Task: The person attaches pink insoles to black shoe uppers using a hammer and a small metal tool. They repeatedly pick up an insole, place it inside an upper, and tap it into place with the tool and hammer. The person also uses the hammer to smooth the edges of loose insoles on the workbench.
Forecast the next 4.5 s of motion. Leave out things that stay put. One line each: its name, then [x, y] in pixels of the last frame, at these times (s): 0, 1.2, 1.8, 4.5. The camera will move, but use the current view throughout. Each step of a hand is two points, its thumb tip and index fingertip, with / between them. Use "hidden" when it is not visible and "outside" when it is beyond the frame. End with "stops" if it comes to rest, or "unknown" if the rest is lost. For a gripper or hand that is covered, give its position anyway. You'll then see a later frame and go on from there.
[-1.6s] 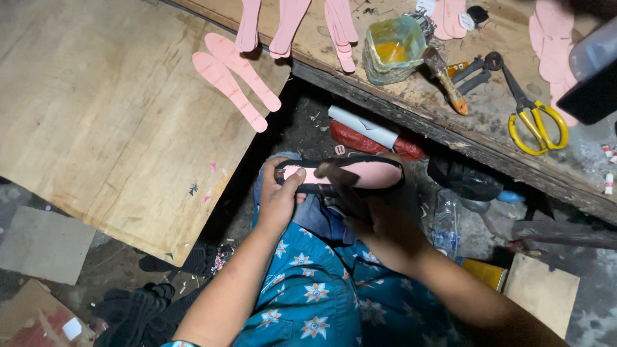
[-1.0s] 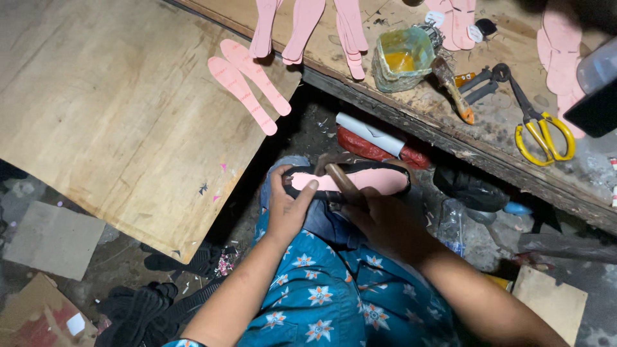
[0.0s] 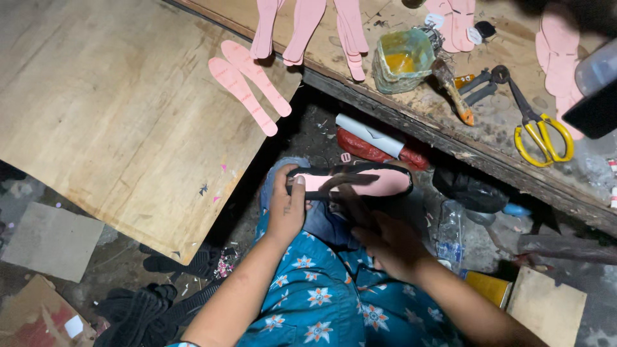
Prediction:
wooden-handled cobbler's hammer: [357, 205] hidden hidden [427, 275]
black strapped shoe on a last: [349, 181] [423, 187] [402, 179] outside
left hand: [301, 178]/[298, 166] [433, 230]/[439, 233] [424, 213]/[414, 173] [299, 165]/[298, 156]
right hand: [358, 233]/[368, 233] [477, 274]/[448, 233] [461, 234]/[402, 239] outside

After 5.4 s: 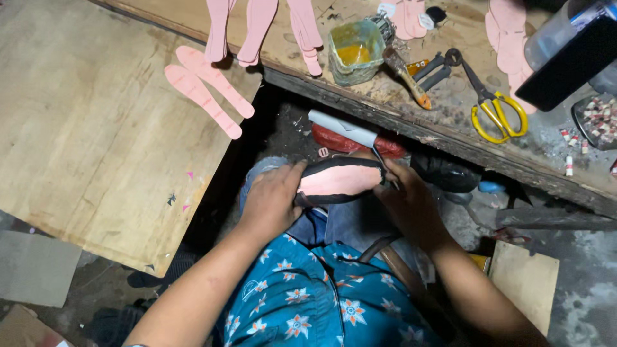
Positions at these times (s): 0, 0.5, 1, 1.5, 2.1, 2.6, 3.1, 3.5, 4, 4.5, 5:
black strapped shoe on a last: [323, 182] [311, 192] [312, 191] [313, 193] [316, 185] [312, 187] [312, 192] [312, 194] [311, 193] [305, 190] [305, 188]
pink insole: [202, 99] [200, 96] [134, 102] [318, 184] [325, 189] [319, 192] [311, 197] [309, 199] [307, 199] [300, 195] [295, 196]
left hand: [303, 205]/[305, 158] [250, 137]/[224, 106] [106, 122]/[118, 111] [252, 173]/[268, 171] [259, 203]/[266, 176] [267, 202]/[267, 176] [260, 209]/[258, 181] [260, 207]/[257, 180] [260, 207]/[259, 182] [285, 204]/[263, 177] [282, 193]/[266, 176]
right hand: [380, 191]/[389, 166] [348, 196]/[354, 165] [352, 196]/[354, 164] [372, 173]/[370, 167] [372, 176]/[370, 177] [366, 179]/[366, 178] [375, 187]/[377, 196] [371, 190]/[374, 193] [368, 192]/[378, 190] [318, 195]/[319, 167] [291, 191]/[295, 166]

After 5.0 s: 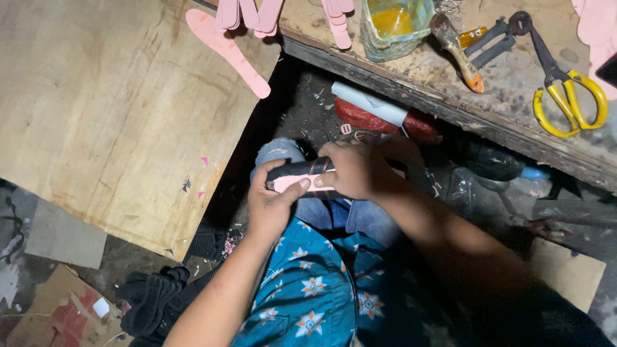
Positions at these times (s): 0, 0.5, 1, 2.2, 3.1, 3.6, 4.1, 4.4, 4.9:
wooden-handled cobbler's hammer: [420, 262] [417, 262] [430, 199] [359, 191] [375, 168] [317, 186] [317, 162] [320, 176] [392, 155]
pink insole: [318, 181] [334, 170] [332, 170] [329, 167] [327, 164] [334, 169] stops
left hand: [306, 183]/[288, 162] [289, 167]/[280, 156] [287, 164]/[281, 157] [287, 162]/[282, 156] [286, 162]/[279, 153] [296, 178]/[270, 153] [297, 180]/[275, 152] [297, 184]/[274, 152] [320, 201]/[310, 154]
right hand: [315, 181]/[320, 153] [423, 289]/[418, 276] [413, 215]/[432, 191] [343, 204]/[361, 186] [342, 196]/[353, 176] [309, 208]/[310, 181] [313, 194]/[320, 185] [312, 205]/[324, 186] [386, 184]/[388, 147]

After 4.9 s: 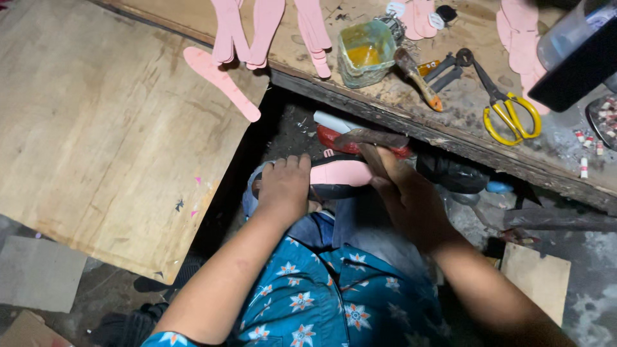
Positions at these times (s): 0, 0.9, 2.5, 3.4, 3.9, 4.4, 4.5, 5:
wooden-handled cobbler's hammer: [376, 162] [409, 193] [401, 259] stops
black strapped shoe on a last: [318, 177] [328, 180] outside hidden hidden hidden hidden hidden
pink insole: [326, 174] [338, 175] hidden hidden hidden hidden hidden hidden
left hand: [314, 208]/[303, 165] [315, 207]/[333, 156] [298, 191]/[284, 158] [260, 161]/[260, 156] [261, 162]/[261, 155] [258, 170]/[259, 162] [263, 174]/[264, 165] [391, 204]/[375, 160]
right hand: [374, 183]/[373, 150] [425, 195]/[448, 158] outside unknown

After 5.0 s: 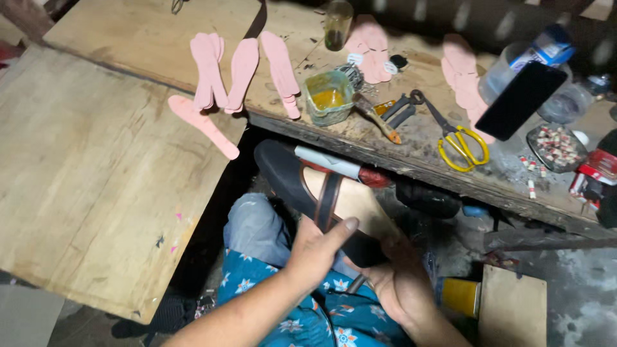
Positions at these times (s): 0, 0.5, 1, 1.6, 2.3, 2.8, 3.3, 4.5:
black strapped shoe on a last: [328, 200] [301, 220] [294, 222] [292, 223] [290, 232] [295, 218] [292, 219] [293, 224]
pink insole: [204, 125] [204, 125] [198, 121] [133, 162] [315, 205] [310, 220] [308, 221] [295, 227]
left hand: [354, 227]/[338, 188] [289, 238]/[294, 197] [245, 161]/[231, 129] [86, 190]/[89, 179] [248, 244]/[234, 217] [258, 244]/[249, 209] [256, 246]/[249, 208] [243, 234]/[242, 213]
right hand: [392, 240]/[384, 224] [342, 232]/[352, 194] [333, 238]/[336, 196] [333, 240]/[335, 198] [359, 217]/[356, 210] [350, 213]/[345, 210] [342, 210]/[342, 207] [355, 220]/[356, 221]

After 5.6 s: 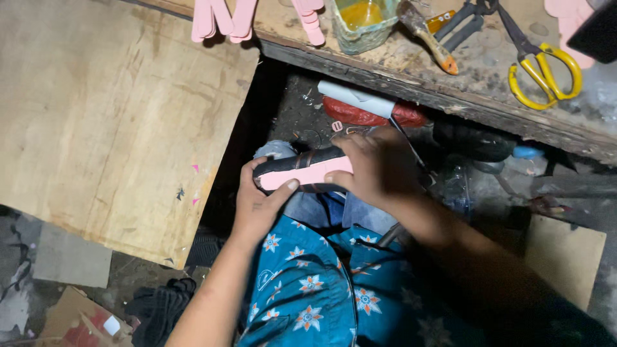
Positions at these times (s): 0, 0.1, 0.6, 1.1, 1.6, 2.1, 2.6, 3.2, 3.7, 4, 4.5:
wooden-handled cobbler's hammer: [393, 236] [393, 236] [410, 233] [420, 231] [407, 172] [347, 163] [390, 183] [347, 176] [323, 164] [325, 174] [315, 184]
black strapped shoe on a last: [314, 171] [313, 169] [317, 161] [322, 159] stops
pink insole: [312, 174] [307, 174] [307, 157] [325, 156] [323, 156] [322, 156] [319, 156] [317, 159] [314, 155] [315, 156] [325, 154]
left hand: [291, 183]/[266, 159] [297, 179]/[265, 158] [291, 158]/[269, 147] [286, 158]/[273, 150] [283, 157]/[271, 151] [285, 156]/[272, 152] [281, 152]/[270, 150] [284, 159]/[271, 155] [281, 156]/[272, 149] [282, 157]/[273, 148] [273, 154]/[272, 146]
right hand: [331, 180]/[340, 145] [314, 182]/[324, 146] [315, 164]/[325, 128] [425, 256]/[429, 245] [398, 189]/[410, 167] [349, 186]/[363, 172] [378, 199]/[384, 177] [343, 190]/[346, 171] [331, 190]/[337, 169] [334, 196]/[339, 164] [321, 202]/[333, 184]

